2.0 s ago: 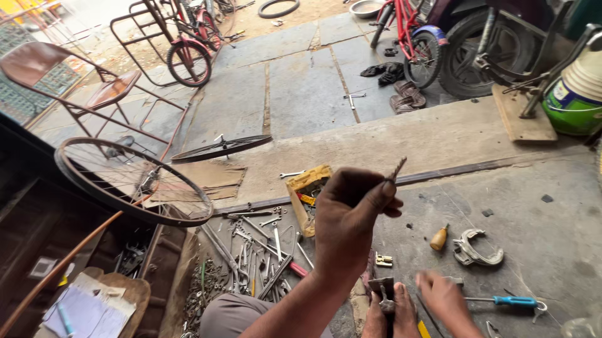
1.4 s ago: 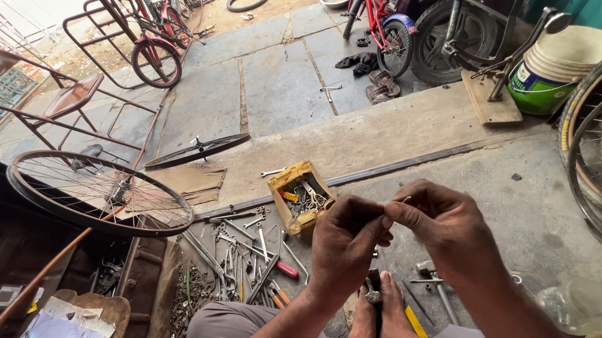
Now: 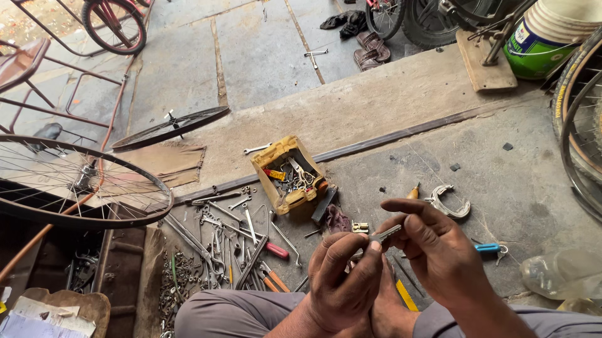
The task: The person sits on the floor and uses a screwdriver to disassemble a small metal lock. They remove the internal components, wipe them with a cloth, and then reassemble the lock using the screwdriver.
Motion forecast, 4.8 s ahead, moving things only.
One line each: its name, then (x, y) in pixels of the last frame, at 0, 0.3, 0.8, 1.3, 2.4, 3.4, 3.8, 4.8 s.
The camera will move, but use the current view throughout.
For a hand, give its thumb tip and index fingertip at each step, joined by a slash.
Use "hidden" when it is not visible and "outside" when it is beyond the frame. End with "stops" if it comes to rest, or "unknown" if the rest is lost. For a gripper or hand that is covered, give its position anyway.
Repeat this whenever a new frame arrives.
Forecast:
small metal key: (387, 233) (386, 235) (308, 232) (375, 241) (363, 219) (360, 263) (354, 265) (351, 263)
yellow hacksaw blade: (406, 296) (406, 296) (406, 296) (406, 296) hidden (373, 265) (361, 264) (354, 258)
left hand: (379, 257)/(377, 243) (378, 256)/(376, 245) (325, 239)/(320, 235) (376, 236)/(379, 233) (360, 227)/(357, 223) (355, 265)/(353, 260) (354, 267)/(351, 263) (353, 265)/(350, 264)
right hand: (417, 218)/(387, 209) (396, 243)/(384, 229) (416, 240)/(411, 231) (378, 250)/(376, 250) (419, 238)/(426, 240) (383, 276)/(382, 249) (368, 274)/(368, 251) (366, 274)/(363, 248)

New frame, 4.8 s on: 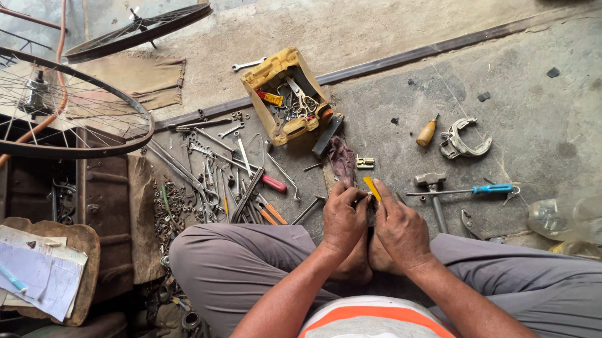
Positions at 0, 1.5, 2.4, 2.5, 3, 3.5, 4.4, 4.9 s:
yellow hacksaw blade: (373, 191) (374, 184) (385, 178) (380, 176) (371, 172) (372, 175) (376, 168) (360, 167)
right hand: (380, 206)/(379, 181) (378, 205)/(380, 177) (386, 201)/(388, 175) (383, 201)/(385, 176) (382, 201)/(384, 176) (384, 206)/(386, 180) (383, 199)/(390, 173) (380, 203)/(385, 177)

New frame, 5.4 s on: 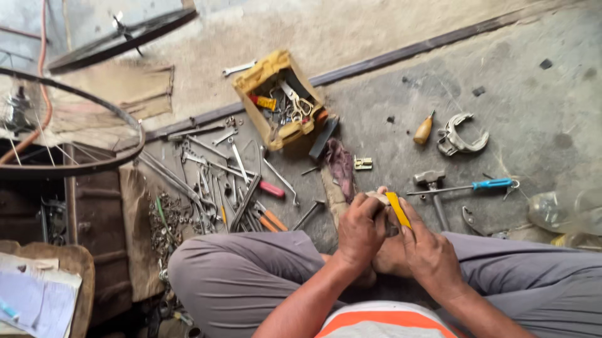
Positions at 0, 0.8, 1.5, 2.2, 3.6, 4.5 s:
small metal key: (384, 206) (391, 200) (401, 161) (401, 204) (377, 204) (375, 200)
yellow hacksaw blade: (399, 210) (443, 255) (450, 255) stops
thin metal file: hidden (425, 216) hidden hidden (382, 220) (376, 191)
left hand: (384, 208)/(384, 200) (388, 203)/(386, 201) (398, 173)/(389, 168) (399, 203)/(396, 201) (372, 203)/(369, 205) (376, 202)/(371, 203)
right hand: (401, 227)/(404, 194) (432, 227)/(430, 226) (408, 207)/(412, 196) (430, 202)/(427, 180) (396, 253)/(391, 221) (384, 214)/(383, 189)

